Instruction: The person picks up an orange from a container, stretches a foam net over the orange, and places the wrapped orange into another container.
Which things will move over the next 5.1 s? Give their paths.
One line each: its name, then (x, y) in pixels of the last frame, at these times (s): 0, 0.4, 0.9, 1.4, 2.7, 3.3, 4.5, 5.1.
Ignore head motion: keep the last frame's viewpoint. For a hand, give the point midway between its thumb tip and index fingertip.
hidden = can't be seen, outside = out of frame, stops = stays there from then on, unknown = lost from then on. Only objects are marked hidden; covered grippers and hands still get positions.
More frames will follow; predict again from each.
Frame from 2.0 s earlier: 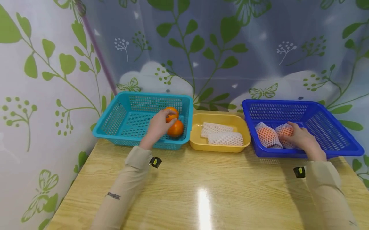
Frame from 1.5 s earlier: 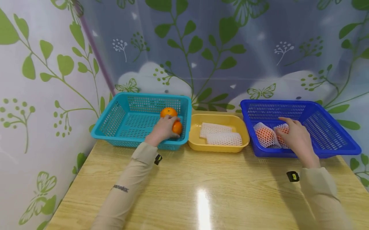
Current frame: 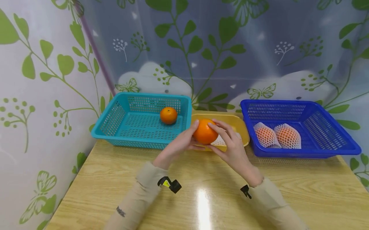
orange: (205, 132) (213, 136) (214, 153) (209, 165) (208, 167) stops
white foam net: (221, 140) (221, 140) (221, 140) (221, 140) (218, 137) (220, 131) (214, 143) (212, 147)
left hand: (203, 124) (207, 127) (213, 148) (209, 161) (210, 163) (211, 164) (207, 135) (209, 141)
right hand: (208, 135) (212, 136) (215, 151) (210, 162) (221, 132) (224, 125) (215, 134) (214, 142)

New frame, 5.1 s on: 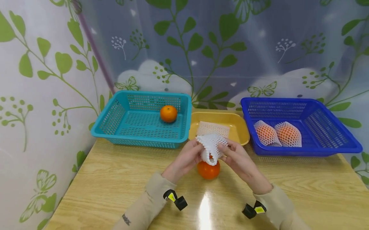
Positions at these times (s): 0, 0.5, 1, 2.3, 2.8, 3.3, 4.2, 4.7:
orange: (209, 169) (209, 169) (209, 169) (206, 154) (208, 153) (209, 152) (209, 148) (212, 149)
white foam net: (212, 147) (214, 152) (210, 164) (205, 157) (210, 153) (209, 154) (209, 150) (212, 151)
left hand: (209, 140) (206, 140) (201, 150) (195, 143) (200, 138) (204, 141) (202, 139) (202, 132)
right hand: (214, 141) (221, 143) (220, 154) (215, 145) (216, 142) (220, 141) (214, 143) (212, 145)

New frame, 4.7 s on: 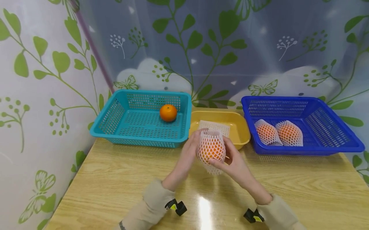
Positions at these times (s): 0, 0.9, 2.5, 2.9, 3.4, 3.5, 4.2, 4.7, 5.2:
orange: (212, 149) (217, 147) (311, 133) (311, 132) (315, 134) stops
orange: (168, 113) (168, 113) (168, 113) (168, 113) (169, 114) (169, 113) (172, 108) (194, 105) (213, 117)
white foam net: (212, 151) (218, 147) (311, 133) (312, 132) (316, 134) stops
left hand: (202, 131) (203, 132) (168, 95) (173, 94) (175, 109) (176, 111) (176, 106) (197, 105) (215, 118)
right hand: (212, 145) (217, 142) (306, 131) (305, 128) (295, 121) (290, 121) (238, 130) (206, 126) (214, 117)

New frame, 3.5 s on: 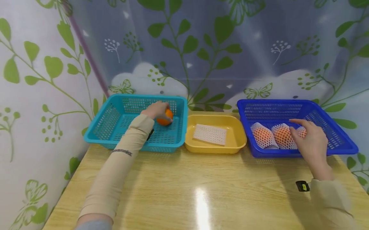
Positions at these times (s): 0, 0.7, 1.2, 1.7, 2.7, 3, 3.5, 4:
orange: (165, 117) (167, 111) (189, 109) (208, 121) (209, 165) (207, 171) stops
left hand: (172, 115) (172, 110) (193, 109) (211, 122) (210, 162) (208, 168) stops
right hand: (285, 124) (234, 133) (202, 130) (210, 121) (210, 161) (207, 168) (211, 163) (216, 131)

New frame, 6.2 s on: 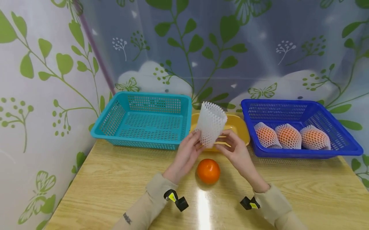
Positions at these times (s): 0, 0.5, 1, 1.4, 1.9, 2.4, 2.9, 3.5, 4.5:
orange: (208, 171) (208, 171) (208, 171) (208, 171) (208, 171) (209, 169) (206, 160) (205, 157) (208, 156)
white foam net: (211, 124) (209, 147) (211, 148) (210, 160) (207, 172) (207, 170) (205, 162) (207, 159) (208, 159)
left hand: (201, 130) (210, 139) (208, 142) (203, 147) (200, 155) (198, 153) (197, 145) (199, 141) (203, 142)
right hand: (214, 136) (211, 141) (219, 141) (220, 148) (219, 157) (217, 157) (215, 149) (211, 148) (218, 144)

